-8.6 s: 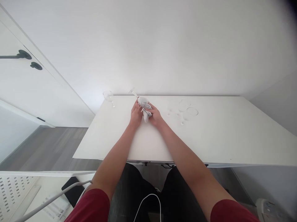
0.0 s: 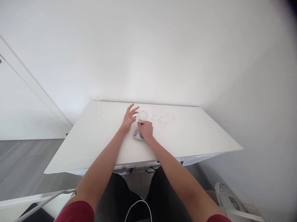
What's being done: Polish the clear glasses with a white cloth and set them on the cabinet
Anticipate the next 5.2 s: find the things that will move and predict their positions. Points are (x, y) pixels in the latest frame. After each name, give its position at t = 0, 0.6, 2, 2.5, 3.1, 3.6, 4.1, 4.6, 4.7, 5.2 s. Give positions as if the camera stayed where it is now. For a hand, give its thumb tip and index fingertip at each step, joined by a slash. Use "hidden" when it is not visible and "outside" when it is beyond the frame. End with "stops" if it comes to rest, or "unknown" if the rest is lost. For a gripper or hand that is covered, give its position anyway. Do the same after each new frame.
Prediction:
white cloth: (138, 134) (154, 139) (112, 120) (122, 138) (127, 135) (127, 132) (129, 131) (131, 129) (129, 126) (124, 133)
clear stemmed glass: (142, 119) (158, 121) stops
clear stemmed glass: (96, 104) (96, 104) (107, 102) (124, 115) (118, 125) (115, 127) (115, 126) (115, 126) (114, 126) (112, 125)
left hand: (137, 117)/(134, 105) (129, 110)/(128, 122) unknown
right hand: (139, 122)/(139, 125) (153, 126)/(154, 128) (105, 104)/(106, 106) (126, 122)/(127, 120) (134, 120)/(130, 123) (131, 121)/(132, 119) (133, 124)/(137, 115) (133, 125)/(134, 120) (134, 124)/(132, 117) (124, 127)/(121, 125)

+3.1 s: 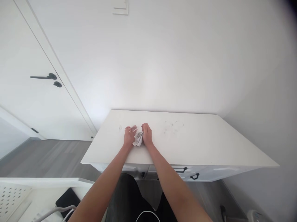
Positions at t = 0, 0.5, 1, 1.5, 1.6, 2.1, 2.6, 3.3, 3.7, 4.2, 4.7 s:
white cloth: (139, 138) (138, 136) (140, 135) (142, 133) (140, 131) (136, 136) (130, 133) (136, 131) (137, 130) (140, 132) (139, 134)
clear stemmed glass: (131, 130) (129, 131) (130, 131) (129, 131) (129, 131) (127, 129) (124, 128) (129, 126) (130, 126) (133, 128) (136, 137)
left hand: (130, 127)/(129, 127) (128, 126)/(129, 128) (127, 127)/(129, 129) (125, 128)/(127, 129) (125, 128)/(127, 129) (125, 128)/(127, 128) (122, 128)/(124, 127) (133, 129)/(130, 123) (133, 130)/(132, 124) (136, 131)/(135, 125) (136, 143)/(138, 138)
right hand: (144, 126)/(142, 128) (142, 127)/(143, 125) (143, 129)/(147, 121) (144, 130)/(144, 126) (144, 129)/(143, 123) (136, 131)/(134, 130) (132, 135)/(128, 131) (137, 129)/(133, 127) (139, 129)/(135, 128) (141, 128)/(139, 127) (142, 127)/(138, 130)

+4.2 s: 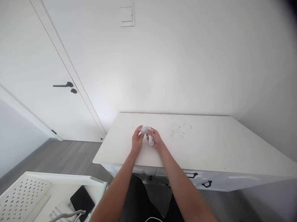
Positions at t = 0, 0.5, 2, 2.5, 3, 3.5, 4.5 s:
white cloth: (148, 134) (148, 136) (149, 137) (142, 140) (145, 138) (151, 135) (147, 139)
clear stemmed glass: (142, 129) (145, 139) (146, 138) (140, 140) (144, 135) (147, 136) (144, 134)
left hand: (145, 133)/(144, 127) (145, 145)/(147, 140) (146, 148)/(144, 149) (145, 147)/(147, 144) (146, 143)/(147, 139) (146, 143)/(148, 144) (143, 139)/(143, 142)
right hand: (150, 130)/(147, 129) (151, 129)/(147, 132) (148, 135)/(146, 131) (141, 143)/(138, 140) (144, 139)/(144, 138) (149, 137)/(148, 130) (142, 139)/(142, 135)

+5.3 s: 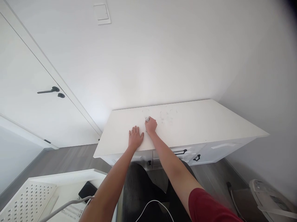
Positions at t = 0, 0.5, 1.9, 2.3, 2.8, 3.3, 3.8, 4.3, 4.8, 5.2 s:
white cloth: (148, 120) (181, 126) (180, 123) (181, 129) stops
clear stemmed glass: (149, 116) (186, 118) (174, 115) stops
right hand: (147, 120)/(146, 122) (178, 121)/(178, 122) (180, 124)/(181, 124) (182, 131)/(182, 129) stops

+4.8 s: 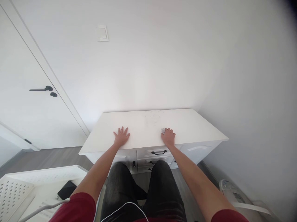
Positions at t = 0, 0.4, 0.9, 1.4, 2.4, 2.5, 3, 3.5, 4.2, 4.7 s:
white cloth: (163, 131) (163, 131) (163, 131) (162, 129) (157, 125) (156, 124) (155, 125) (153, 127) (118, 135) (118, 135)
clear stemmed glass: (148, 120) (148, 120) (148, 120) (148, 120) (148, 120) (148, 119) (136, 122) (104, 129) (100, 130) (100, 130)
clear stemmed glass: (156, 119) (156, 119) (156, 119) (156, 119) (157, 118) (157, 118) (156, 119) (153, 121) (114, 129) (111, 128)
left hand: (129, 133)/(127, 128) (129, 133)/(127, 128) (129, 133)/(127, 128) (128, 132)/(127, 128) (148, 127)/(148, 123) (148, 127)/(148, 124) (136, 129)/(139, 126) (108, 137)/(111, 131) (105, 138)/(109, 132) (104, 138)/(109, 133)
right hand: (163, 133)/(164, 132) (163, 133)/(164, 132) (163, 133)/(164, 132) (161, 132)/(163, 128) (155, 128)/(156, 123) (155, 127)/(155, 123) (155, 127)/(154, 124) (152, 129)/(151, 127) (117, 139)/(117, 135) (115, 138)/(117, 133)

